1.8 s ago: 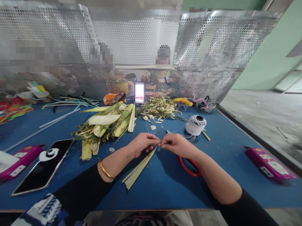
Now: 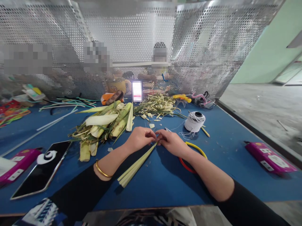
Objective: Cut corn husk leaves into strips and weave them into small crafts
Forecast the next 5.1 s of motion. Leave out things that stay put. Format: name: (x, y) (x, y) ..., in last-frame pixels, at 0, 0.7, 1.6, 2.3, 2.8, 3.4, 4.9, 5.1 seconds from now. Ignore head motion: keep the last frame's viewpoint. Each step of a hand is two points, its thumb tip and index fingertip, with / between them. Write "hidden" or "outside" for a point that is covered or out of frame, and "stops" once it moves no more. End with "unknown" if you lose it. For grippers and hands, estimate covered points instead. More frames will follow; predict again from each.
bundle of pale corn husk strips: (139, 164) (139, 162) (139, 161) (141, 166) (141, 157) (139, 160) (141, 172) (142, 172)
left hand: (154, 140)/(156, 140) (156, 138)/(156, 139) (156, 133)/(156, 136) (157, 134)/(156, 137) (149, 131)/(148, 133) (152, 131)/(151, 133) (157, 142)/(156, 148) (156, 143)/(158, 147)
right hand: (161, 143)/(154, 137) (159, 140)/(155, 139) (159, 135)/(160, 137) (156, 139)/(157, 141) (163, 142)/(162, 145) (155, 141)/(158, 146) (157, 139)/(159, 143) (157, 139)/(159, 141)

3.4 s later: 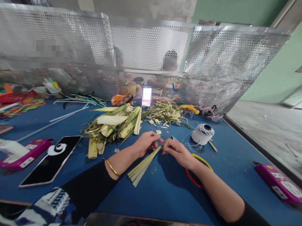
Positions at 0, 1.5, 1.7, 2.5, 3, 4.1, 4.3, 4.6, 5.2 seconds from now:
bundle of pale corn husk strips: (145, 164) (147, 177) (147, 177) (147, 177) (147, 175) (148, 173) stops
left hand: (160, 137)/(158, 139) (164, 149)/(163, 154) (164, 149)/(165, 154) (167, 146)/(166, 152) (165, 146)/(165, 150) (165, 147)/(163, 146) (164, 147)/(162, 147) (165, 150)/(162, 147) (162, 146)/(163, 145)
right hand: (163, 147)/(165, 153) (165, 146)/(166, 150) (165, 145)/(166, 148) (166, 145)/(165, 146) (167, 144)/(167, 148) (165, 146)/(166, 150) (165, 149)/(166, 152) (168, 145)/(163, 138) (165, 147)/(161, 142)

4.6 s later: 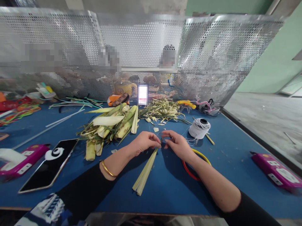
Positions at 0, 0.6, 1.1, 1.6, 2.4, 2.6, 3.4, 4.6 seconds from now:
bundle of pale corn husk strips: (147, 170) (147, 170) (144, 168) (144, 164) (142, 162) (142, 160) (148, 170) (142, 148)
left hand: (162, 147)/(160, 145) (159, 144)/(161, 142) (159, 142)/(161, 143) (161, 140)/(162, 141) (155, 136)/(154, 142) (157, 133)/(156, 138) (160, 136)/(157, 142) (162, 133)/(155, 136)
right hand: (165, 141)/(160, 135) (163, 144)/(159, 139) (162, 144)/(159, 140) (161, 142)/(159, 142) (160, 142)/(162, 147) (161, 140)/(163, 145) (158, 143)/(158, 144) (161, 148)/(158, 150)

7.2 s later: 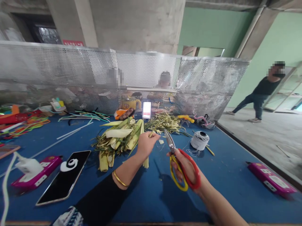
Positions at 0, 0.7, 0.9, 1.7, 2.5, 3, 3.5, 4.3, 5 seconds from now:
bundle of pale corn husk strips: (148, 146) (152, 155) (153, 157) (172, 146) (170, 131) (170, 131) (170, 134) (161, 141) (168, 141)
left hand: (160, 136)/(158, 139) (167, 139)/(160, 144) (162, 135)/(162, 142) (162, 137)/(165, 145) (172, 148)/(172, 152) (170, 147)/(171, 152) (169, 145)/(172, 152) (164, 139)/(164, 143) (168, 143)/(170, 149)
right hand: (174, 147)/(167, 156) (159, 143)/(162, 150) (166, 134)/(165, 141) (168, 143)/(163, 143) (169, 137)/(170, 143) (175, 132)/(174, 133) (174, 133)/(175, 138) (163, 155)/(161, 160) (170, 136)/(173, 140)

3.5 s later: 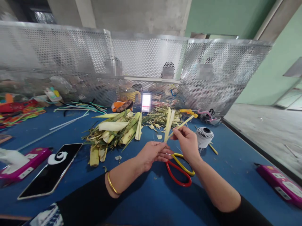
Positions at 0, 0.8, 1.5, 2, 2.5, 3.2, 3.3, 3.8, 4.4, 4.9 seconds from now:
bundle of pale corn husk strips: (168, 129) (157, 137) (165, 137) (160, 137) (156, 137) (163, 138) (163, 138) (157, 137) (160, 140) (163, 143)
left hand: (167, 142)/(169, 149) (161, 134)/(161, 139) (165, 139)/(167, 145) (162, 136)/(164, 141) (156, 133)/(160, 135) (165, 144)/(167, 143) (165, 145)/(167, 143) (161, 136)/(161, 138) (169, 143)/(167, 147) (173, 151)/(171, 156)
right hand: (173, 128)/(174, 133) (159, 153)/(155, 158) (168, 132)/(172, 136) (169, 133)/(169, 135) (165, 143)/(161, 146) (171, 129)/(171, 134) (171, 129)/(171, 135) (161, 140)/(166, 148) (167, 136)/(167, 142) (163, 140)/(165, 146)

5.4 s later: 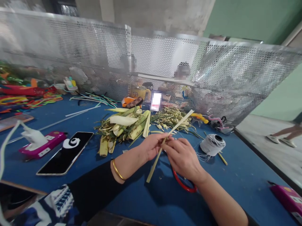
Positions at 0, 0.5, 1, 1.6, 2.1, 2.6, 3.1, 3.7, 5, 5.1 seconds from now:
bundle of pale corn husk strips: (166, 138) (174, 159) (177, 154) (162, 138) (164, 137) (168, 138) (165, 135) (163, 132) (164, 133) (166, 134)
left hand: (170, 135)/(172, 137) (186, 163)/(182, 166) (182, 162)/(178, 166) (165, 136)/(169, 136) (167, 137)/(171, 136) (170, 137)/(175, 139) (167, 132)/(173, 134) (164, 131)/(168, 132) (166, 131)/(169, 135) (167, 131)/(170, 136)
right hand: (169, 150)/(160, 148) (169, 144)/(172, 150) (172, 143)/(175, 146) (165, 154)/(165, 160) (161, 155)/(154, 152) (180, 135)/(179, 139) (174, 137)/(175, 144) (172, 143)/(167, 141) (174, 146)/(167, 144) (176, 142)/(171, 140)

